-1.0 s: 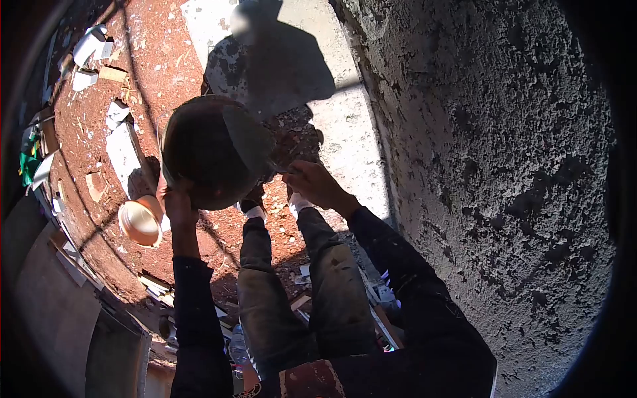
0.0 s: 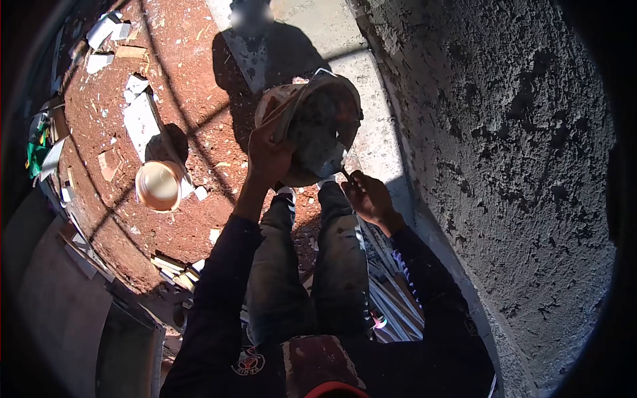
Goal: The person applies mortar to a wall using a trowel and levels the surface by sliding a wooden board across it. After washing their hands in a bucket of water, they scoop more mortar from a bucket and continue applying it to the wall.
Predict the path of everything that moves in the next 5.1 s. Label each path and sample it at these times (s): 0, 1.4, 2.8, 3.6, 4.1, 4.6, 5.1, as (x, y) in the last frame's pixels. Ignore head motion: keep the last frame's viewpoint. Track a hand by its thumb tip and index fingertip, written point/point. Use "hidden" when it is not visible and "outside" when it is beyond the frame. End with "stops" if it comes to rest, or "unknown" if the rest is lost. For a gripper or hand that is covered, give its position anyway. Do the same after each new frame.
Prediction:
mortar bucket with wire handle: (310, 129) (341, 164) (314, 204) (349, 222) (278, 229) (347, 233) (372, 262)
metal masonry trowel: (333, 161) (369, 151) (411, 158) (357, 209) (385, 174) (403, 221) (371, 243)
left hand: (291, 138)/(297, 102) (339, 173)/(341, 141) (302, 220)/(296, 211) (320, 244)/(317, 215) (270, 255)/(262, 247) (334, 247)/(333, 226) (351, 271)/(359, 250)
right hand: (344, 182)/(350, 181) (386, 170)/(390, 168) (434, 186)/(437, 184) (372, 239)/(378, 231) (393, 175)/(393, 180) (425, 238)/(430, 235) (374, 268)/(379, 260)

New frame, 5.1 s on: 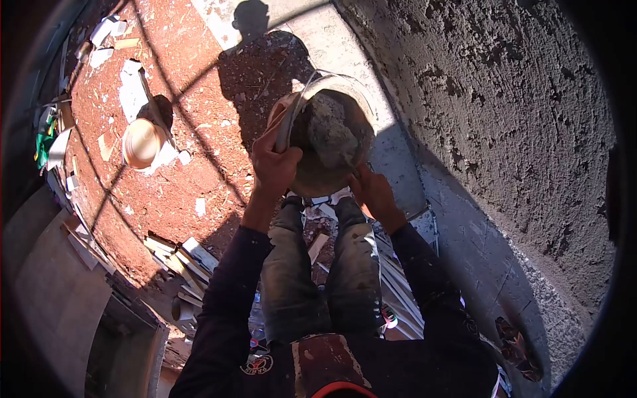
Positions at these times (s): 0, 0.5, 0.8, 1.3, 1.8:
mortar bucket with wire handle: (322, 134) (258, 154) (264, 184) (353, 156) (344, 173)
metal masonry trowel: (336, 142) (309, 132) (406, 71) (383, 137) (349, 173)
left hand: (295, 149)/(298, 115) (241, 179)/(232, 165) (251, 200)/(242, 195) (345, 162)/(352, 136) (330, 170)/(325, 154)
right hand: (348, 177)/(356, 169) (340, 152)/(345, 156) (417, 100)/(413, 104) (403, 166)/(408, 162) (365, 212)/(374, 211)

